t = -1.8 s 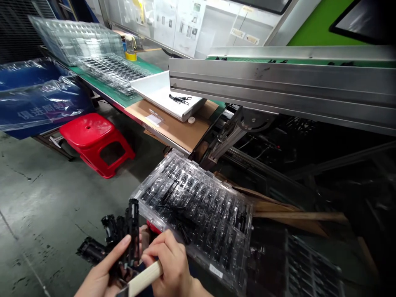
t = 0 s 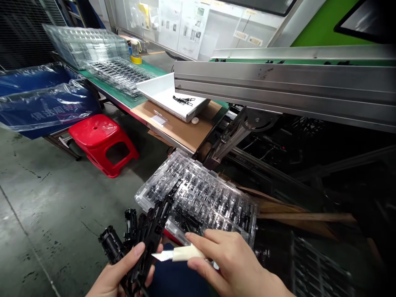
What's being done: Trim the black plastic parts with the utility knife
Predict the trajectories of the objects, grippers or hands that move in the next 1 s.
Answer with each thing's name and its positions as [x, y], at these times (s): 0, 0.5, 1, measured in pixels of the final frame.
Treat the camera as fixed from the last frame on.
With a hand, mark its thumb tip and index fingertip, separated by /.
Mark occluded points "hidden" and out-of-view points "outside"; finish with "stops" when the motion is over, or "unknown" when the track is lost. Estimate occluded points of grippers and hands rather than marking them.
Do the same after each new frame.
cream-handled utility knife: [184, 253] [187, 245] [167, 242]
right hand: [192, 265]/[184, 244] [194, 252]/[196, 243] [155, 253]/[155, 235]

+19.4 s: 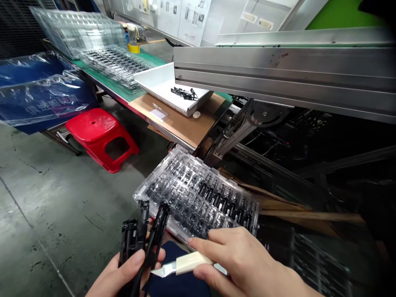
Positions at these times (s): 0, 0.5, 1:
cream-handled utility knife: [189, 263] [198, 243] [159, 277]
right hand: [198, 271]/[190, 249] [189, 237]/[192, 242] [160, 247]/[153, 245]

